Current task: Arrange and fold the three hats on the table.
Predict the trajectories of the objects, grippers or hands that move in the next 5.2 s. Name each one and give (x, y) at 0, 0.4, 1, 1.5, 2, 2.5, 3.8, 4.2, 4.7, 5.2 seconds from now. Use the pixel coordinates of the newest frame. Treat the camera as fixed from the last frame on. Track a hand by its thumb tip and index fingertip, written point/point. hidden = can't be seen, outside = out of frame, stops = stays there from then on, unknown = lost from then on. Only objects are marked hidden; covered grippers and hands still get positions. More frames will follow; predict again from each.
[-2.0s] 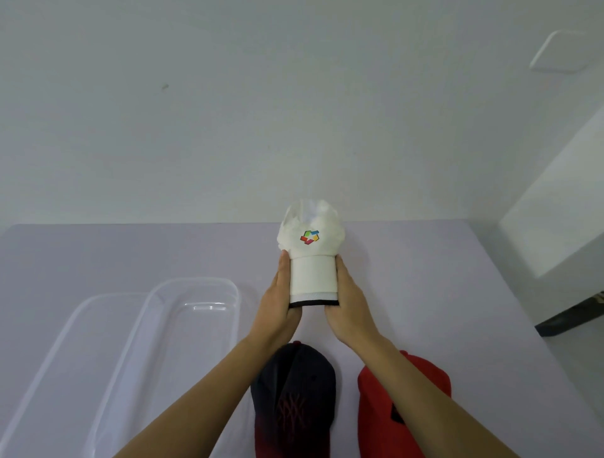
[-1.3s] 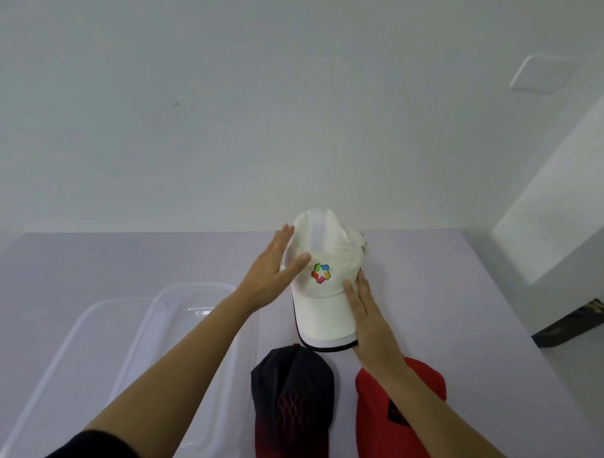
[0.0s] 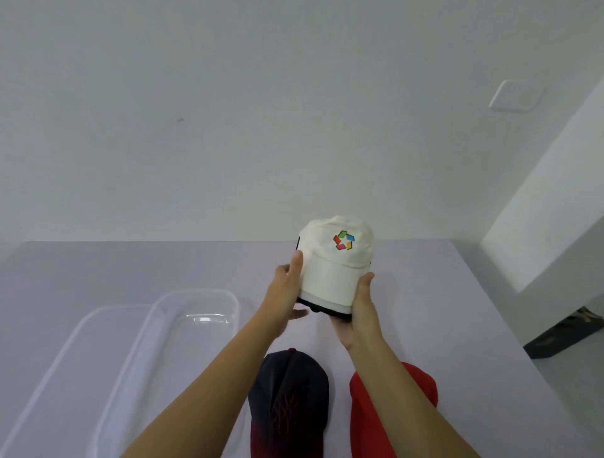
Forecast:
white cap with colorful logo: (335, 263) (315, 251) (310, 276) (308, 280) (307, 289) (310, 295) (304, 302) stops
left hand: (301, 253)/(307, 268) (293, 266)/(302, 263) (284, 249)/(285, 247) (289, 250)/(282, 250) (309, 244)/(300, 248) (323, 254)/(305, 272) (285, 316)/(289, 310) (282, 312)/(280, 309) (289, 309)/(287, 300) (296, 312)/(298, 298)
right hand: (368, 267)/(341, 261) (334, 272)/(323, 262) (335, 294)/(326, 283) (331, 294)/(333, 277) (319, 304)/(329, 286) (309, 319)/(329, 288) (307, 307)/(319, 315) (312, 315)/(326, 309) (311, 312)/(318, 298) (307, 319)/(307, 298)

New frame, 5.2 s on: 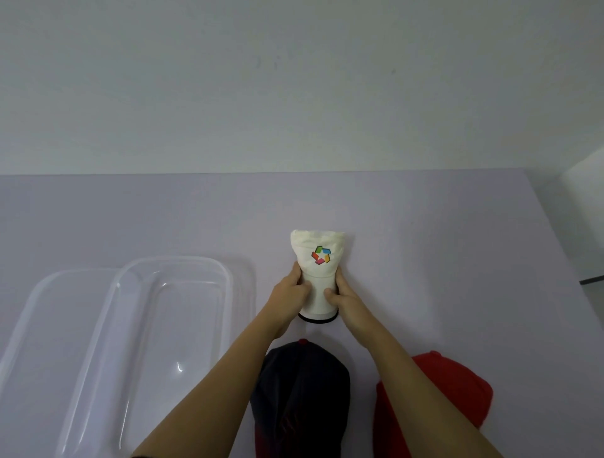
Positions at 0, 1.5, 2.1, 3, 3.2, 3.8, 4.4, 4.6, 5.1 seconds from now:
dark gray cap with maroon brim: (301, 406) (301, 406) (301, 406) (301, 406) (301, 406) (301, 406) (301, 406) (301, 406) (302, 420)
red cap with black patch: (434, 419) (434, 419) (434, 419) (431, 439) (442, 443) (440, 439) (436, 444) stops
left hand: (307, 283)/(311, 260) (287, 239)/(287, 241) (400, 365)/(385, 344) (400, 383)/(406, 390) (398, 382)/(404, 389) (400, 381)/(404, 388) (412, 397)/(395, 362) (342, 381)/(326, 344) (276, 383)/(257, 368)
right hand: (322, 293)/(322, 261) (333, 248)/(337, 244) (504, 357)/(492, 348) (490, 404)/(481, 409) (504, 401)/(492, 416) (498, 387)/(463, 382) (522, 399)/(514, 384) (461, 414)/(447, 394) (327, 412)/(329, 396)

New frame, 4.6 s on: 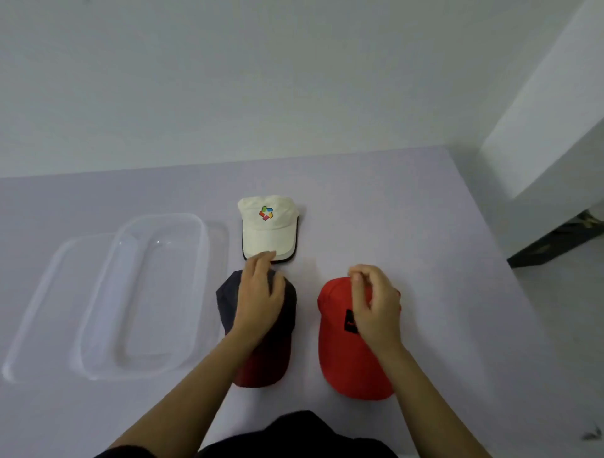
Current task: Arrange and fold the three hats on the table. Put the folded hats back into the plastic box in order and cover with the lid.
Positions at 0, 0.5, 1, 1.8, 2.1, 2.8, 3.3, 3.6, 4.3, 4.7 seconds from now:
dark gray cap with maroon brim: (259, 329) (257, 326) (261, 305) (197, 303) (96, 309) (145, 315) (151, 318) stops
red cap with black patch: (354, 337) (354, 337) (354, 337) (354, 337) (354, 337) (354, 337) (354, 337) (354, 337) (350, 335) (242, 265)
left hand: (273, 270)/(264, 250) (232, 286)/(223, 289) (226, 259)/(239, 281) (144, 237)/(176, 250) (51, 248)/(79, 266) (126, 279)/(136, 294) (162, 291)/(162, 270) (210, 257)/(203, 230) (353, 313)/(358, 302) (221, 243)/(229, 242)
right hand: (348, 278)/(343, 271) (271, 308)/(276, 302) (283, 269)/(274, 266) (250, 257)/(232, 275) (155, 261)/(152, 262) (186, 307)/(202, 292) (173, 305)/(200, 290) (266, 302)/(296, 281) (325, 366)/(383, 339) (206, 318)/(275, 271)

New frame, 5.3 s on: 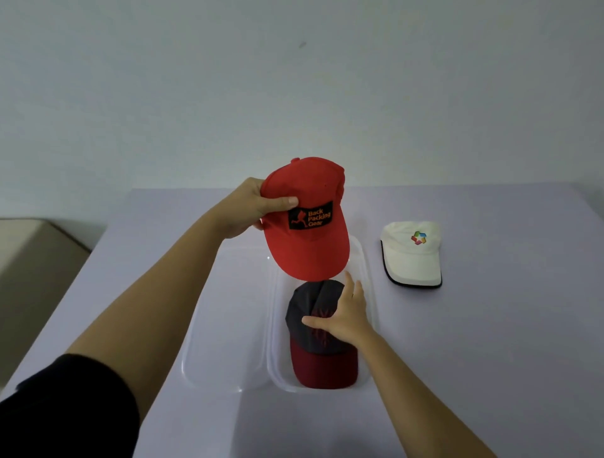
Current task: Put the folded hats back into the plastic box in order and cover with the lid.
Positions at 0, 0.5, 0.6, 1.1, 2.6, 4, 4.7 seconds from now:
white cap with colorful logo: (412, 253) (412, 253) (412, 253) (412, 253) (412, 253) (410, 250) (332, 198)
red cap with black patch: (306, 220) (311, 219) (320, 235) (325, 278) (326, 281) (320, 287) (320, 287)
left hand: (297, 202)/(299, 200) (304, 213)/(304, 214) (312, 226)/(309, 229) (320, 277)/(317, 282) (319, 308)/(311, 265) (397, 231)/(397, 231) (322, 180)/(317, 183)
right hand: (301, 319)/(346, 271) (305, 331)/(334, 274) (304, 338)/(331, 277) (307, 350)/(338, 289) (342, 319)/(351, 269) (325, 325)/(348, 273) (334, 320)/(339, 264)

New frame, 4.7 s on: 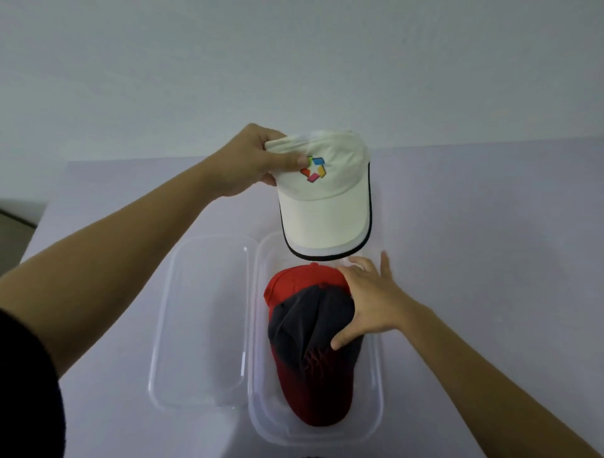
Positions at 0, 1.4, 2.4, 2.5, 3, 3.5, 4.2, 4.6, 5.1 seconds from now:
white cap with colorful logo: (323, 195) (326, 266) (312, 255) (307, 252) stops
clear plastic lid: (203, 321) (203, 321) (203, 321) (203, 321) (203, 321) (203, 321) (208, 320) (175, 295) (310, 325)
left hand: (308, 167)/(301, 167) (304, 262)/(300, 268) (281, 266)/(287, 255) (284, 286)/(287, 276) (278, 290)/(279, 274) (281, 310)/(279, 294) (185, 327)/(153, 340) (132, 295)/(102, 275) (257, 322)/(236, 298)
right hand: (328, 347)/(331, 265) (325, 348)/(330, 284) (352, 272)/(347, 269) (348, 296)/(350, 290) (356, 290)/(352, 283) (338, 316)/(342, 292) (363, 331)/(373, 304) (362, 329)/(382, 298) (357, 317)/(377, 282)

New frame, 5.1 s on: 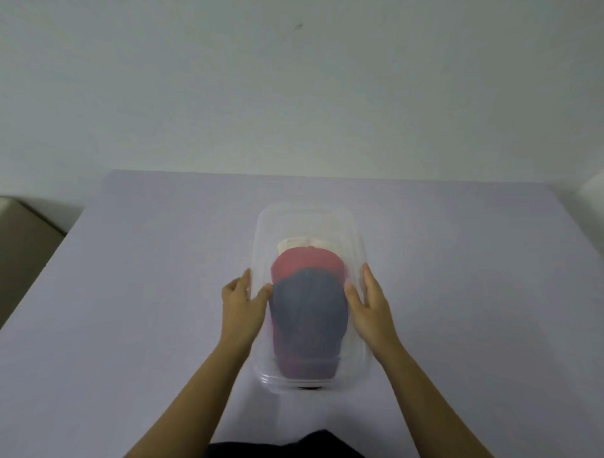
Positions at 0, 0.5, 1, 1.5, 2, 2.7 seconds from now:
white cap with colorful logo: (308, 242) (308, 242) (308, 242) (313, 236) (332, 172) (332, 162)
dark gray cap with maroon brim: (310, 323) (310, 323) (310, 323) (311, 319) (334, 231) (334, 216)
red cap with black patch: (309, 260) (309, 260) (309, 260) (312, 254) (332, 186) (332, 174)
clear plastic box: (311, 310) (311, 310) (311, 310) (314, 306) (335, 226) (333, 210)
clear plastic lid: (309, 293) (313, 303) (311, 303) (314, 296) (335, 214) (334, 199)
left hand: (269, 283)/(251, 269) (271, 301)/(260, 280) (273, 304)/(262, 283) (274, 290)/(264, 271) (302, 212)/(294, 200) (305, 198)/(294, 189)
right hand: (346, 282)/(362, 261) (349, 302)/(363, 283) (349, 301)/(361, 282) (351, 295)/(364, 277) (367, 214)/(376, 204) (361, 199)/(372, 191)

